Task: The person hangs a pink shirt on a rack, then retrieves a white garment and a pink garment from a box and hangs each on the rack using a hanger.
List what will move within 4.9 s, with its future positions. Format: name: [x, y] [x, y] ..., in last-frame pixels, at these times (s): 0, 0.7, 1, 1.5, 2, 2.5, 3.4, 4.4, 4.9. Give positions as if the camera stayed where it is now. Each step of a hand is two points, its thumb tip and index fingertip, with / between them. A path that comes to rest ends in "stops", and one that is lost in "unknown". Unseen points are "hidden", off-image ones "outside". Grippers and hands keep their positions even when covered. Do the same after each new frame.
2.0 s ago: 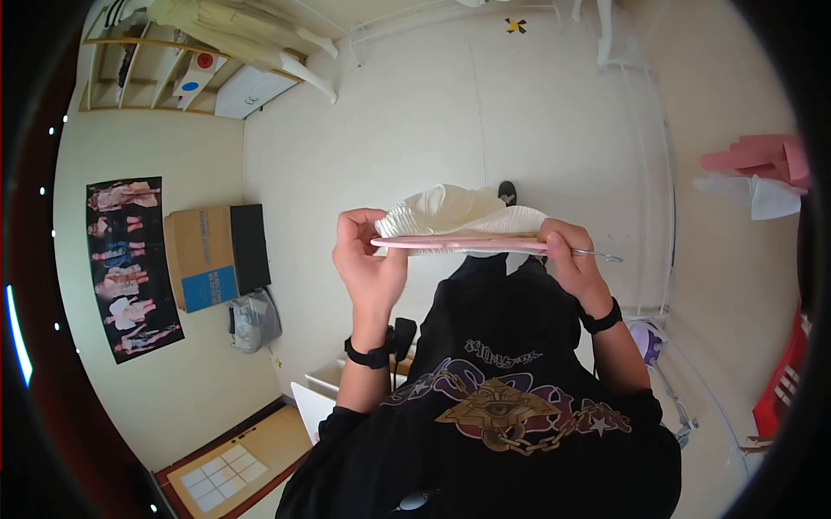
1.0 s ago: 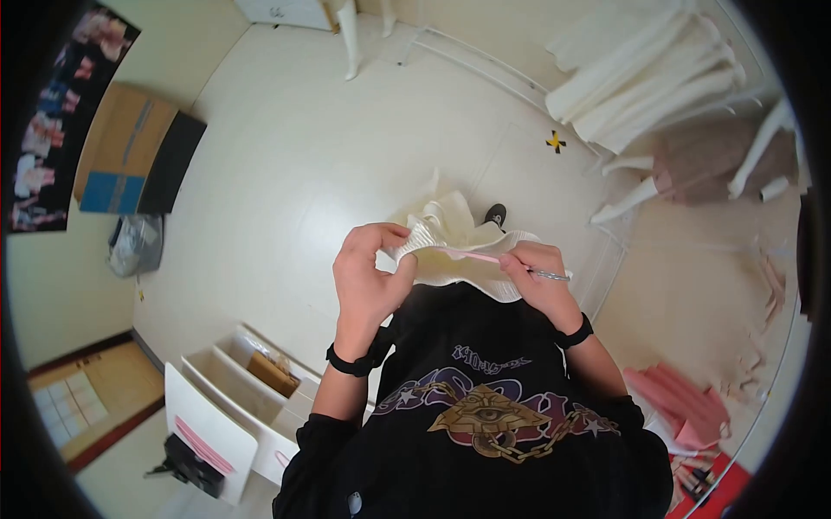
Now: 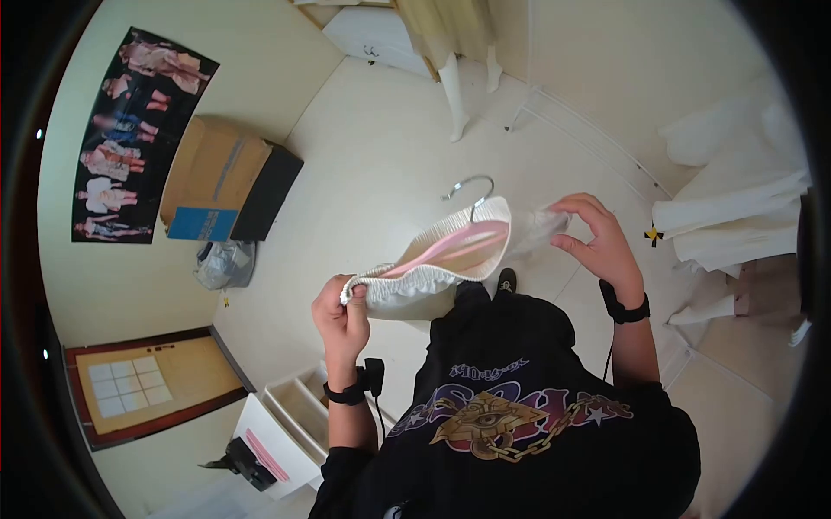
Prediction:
white pants: [428, 275] [582, 113] [616, 107] [736, 72] [749, 68] hidden hidden hidden hidden
pink hanger: [448, 243] [588, 63] [628, 57] hidden hidden hidden hidden hidden hidden
left hand: [361, 282]/[363, 285] [533, 48]/[533, 52] [583, 41]/[584, 41] [592, 38]/[587, 30] [624, 39]/[618, 36] [587, 20]/[580, 19] [394, 62]/[389, 72] [271, 104]/[274, 110] [251, 184]/[256, 191]
right hand: [551, 238]/[558, 212] [653, 120]/[652, 115] [668, 123]/[670, 122] unknown

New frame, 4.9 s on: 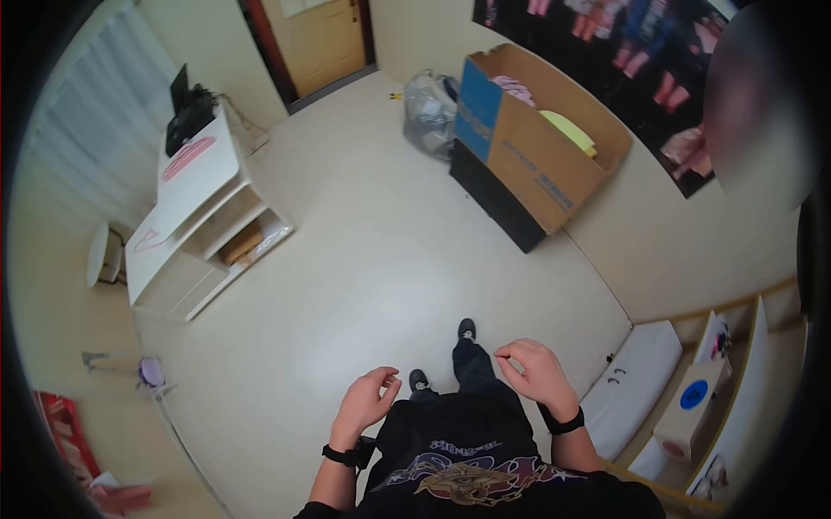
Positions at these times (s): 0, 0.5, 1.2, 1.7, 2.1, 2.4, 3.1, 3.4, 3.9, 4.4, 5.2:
lilac pants: [513, 90] [513, 90] [513, 90] [513, 90] [513, 90] [513, 90] [506, 90] [503, 97] [506, 41] [446, 17] [409, 89]
left hand: [399, 384]/[395, 374] [444, 237]/[435, 236] [490, 110]/[489, 111] [457, 68]/[458, 70] [436, 74]/[437, 76] [439, 71]/[439, 73] [456, 58]/[452, 61] [452, 57]/[448, 60] [439, 50]/[437, 52] [455, 23]/[449, 19] [404, 68]/[391, 80]
right hand: [501, 362]/[501, 357] [493, 178]/[490, 176] [570, 133]/[570, 132] [518, 95]/[526, 85] [502, 102]/[509, 104] [499, 97]/[508, 103] [487, 81]/[498, 83] [491, 85]/[496, 89] [525, 30]/[522, 28] [448, 1]/[451, 3] [434, 56]/[420, 67]

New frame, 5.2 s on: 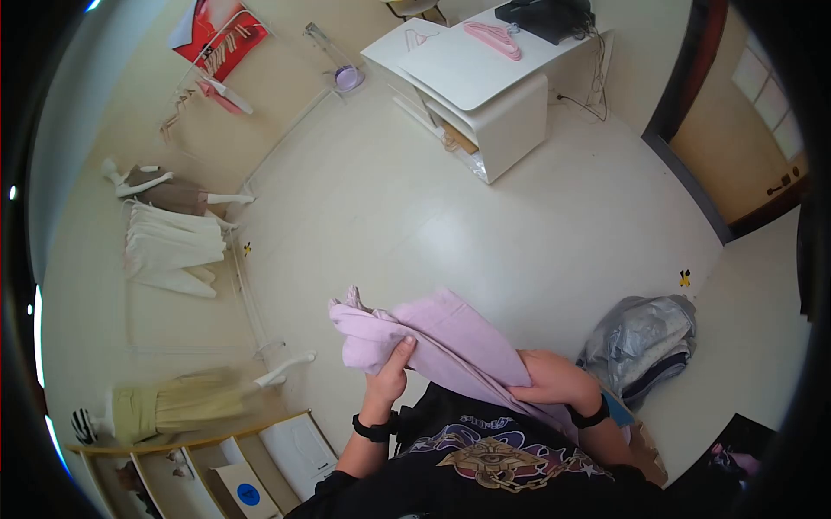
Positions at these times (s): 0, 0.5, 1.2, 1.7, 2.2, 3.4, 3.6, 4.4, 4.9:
lilac pants: [441, 340] [438, 238] [340, 185] [371, 128] [352, 79] [335, 49] [332, 42] [319, 33] [325, 41]
left hand: [409, 340]/[397, 318] [357, 249]/[369, 211] [331, 195]/[329, 180] [366, 121]/[368, 112] [326, 82]/[328, 80] [316, 52]/[320, 49] [317, 42]/[322, 43] [294, 26]/[294, 23] [298, 28]/[301, 25]
right hand: [509, 391]/[501, 362] [536, 289]/[526, 261] [357, 138]/[345, 125] [354, 99]/[358, 98] [346, 50]/[349, 45] [324, 11]/[327, 6] [328, 4]/outside [331, 13]/[329, 11] [408, 53]/[422, 51]

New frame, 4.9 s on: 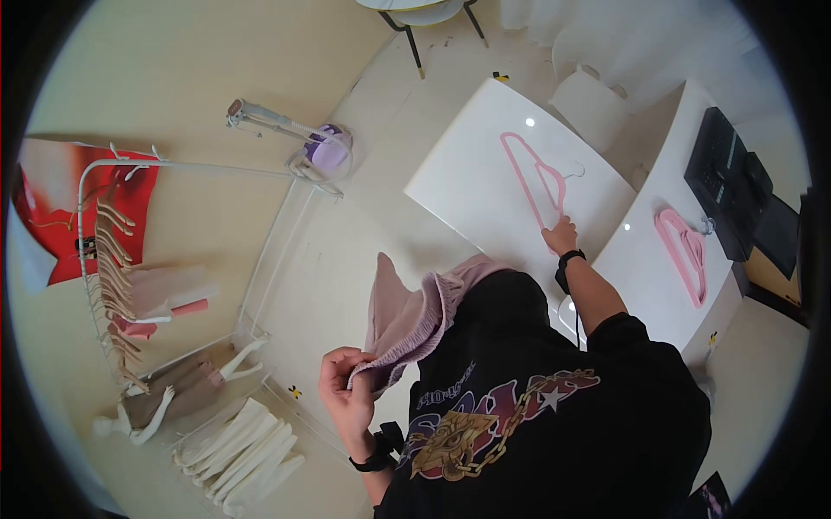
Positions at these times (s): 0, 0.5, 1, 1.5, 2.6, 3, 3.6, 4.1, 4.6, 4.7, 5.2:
lilac pants: [415, 318] [430, 332] [426, 314] [401, 338] [347, 382] [332, 378] [286, 405] [287, 440] [281, 444] [278, 446] [280, 470]
pink hanger: [539, 182] [537, 179] [488, 163] [283, 236] [303, 416] [284, 415] [251, 435] [238, 465] [236, 468] [235, 470] [248, 495]
left hand: [357, 375]/[351, 352] [376, 364]/[373, 343] [378, 378]/[385, 357] [362, 426]/[363, 412] [308, 444]/[301, 446] [300, 445]/[296, 448] [257, 462]/[252, 465] [261, 482]/[262, 482] [262, 481]/[262, 480] [261, 482]/[261, 482] [269, 515]/[269, 515]
right hand: [544, 231]/[564, 220] [545, 225]/[553, 220] [509, 197]/[501, 193] [338, 261]/[338, 289] [278, 389]/[276, 389] [270, 385]/[271, 375] [241, 433]/[238, 425] [237, 469]/[234, 459] [237, 471]/[235, 463] [237, 473]/[234, 466] [238, 474]/[237, 470]

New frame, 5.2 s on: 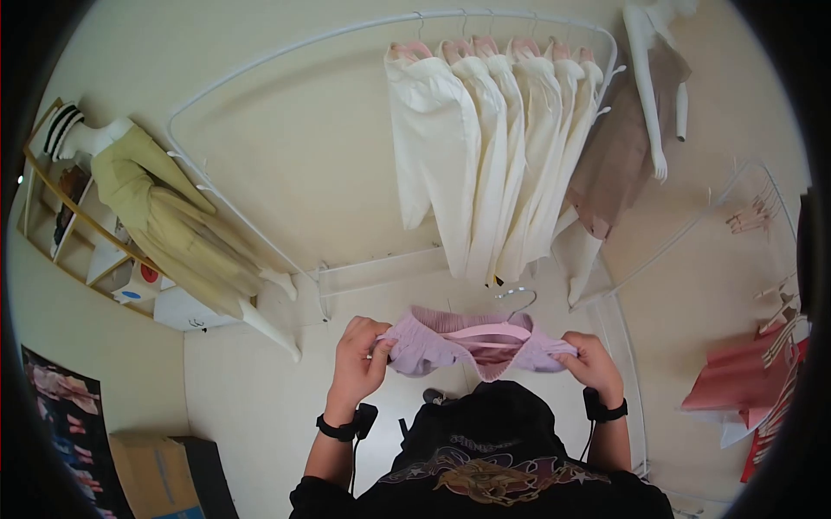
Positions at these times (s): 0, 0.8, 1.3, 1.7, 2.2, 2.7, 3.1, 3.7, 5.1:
lilac pants: [461, 348] [303, 246] [312, 228] [271, 211] [263, 192] [254, 204] [268, 222] stops
pink hanger: [491, 332] [271, 188] [274, 158] [211, 137] [208, 130] [208, 129] [208, 129] [208, 129] hidden
left hand: [392, 340]/[391, 336] [322, 242]/[302, 231] [287, 208]/[289, 205] [212, 173]/[213, 166] [201, 164]/[202, 156] [206, 222]/[207, 223] [232, 321]/[234, 325] [237, 425]/[239, 424] outside
right hand: [553, 357]/[558, 349] [315, 238]/[311, 234] [299, 238]/[288, 217] [320, 214]/[313, 203] [296, 221]/[291, 215] [280, 227]/[275, 226] [256, 252]/[255, 255] [239, 397]/[240, 402] [190, 506]/[193, 506]

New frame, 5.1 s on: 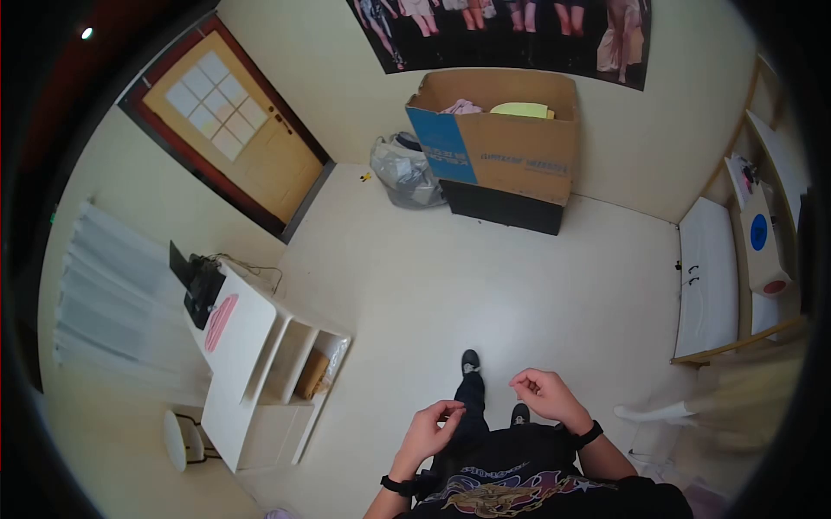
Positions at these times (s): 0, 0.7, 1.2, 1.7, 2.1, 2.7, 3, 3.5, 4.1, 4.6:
lilac pants: [461, 108] [461, 108] [461, 108] [461, 108] [459, 111] [459, 116] [454, 92] [441, 29] [419, 86] [339, 170]
left hand: [458, 411]/[459, 404] [408, 218]/[411, 217] [409, 141]/[410, 145] [443, 97]/[443, 99] [454, 120]/[456, 122] [442, 121]/[441, 116] [436, 91]/[437, 87] [418, 40]/[418, 33] [392, 93]/[389, 84] [350, 169]/[328, 165]
right hand: [516, 388]/[512, 385] [444, 220]/[443, 220] [453, 126]/[452, 120] [477, 117]/[484, 110] [477, 110]/[485, 112] [477, 107]/[485, 106] [477, 111]/[487, 110] [457, 75]/[472, 75] [428, 99]/[423, 100] [348, 179]/[344, 184]

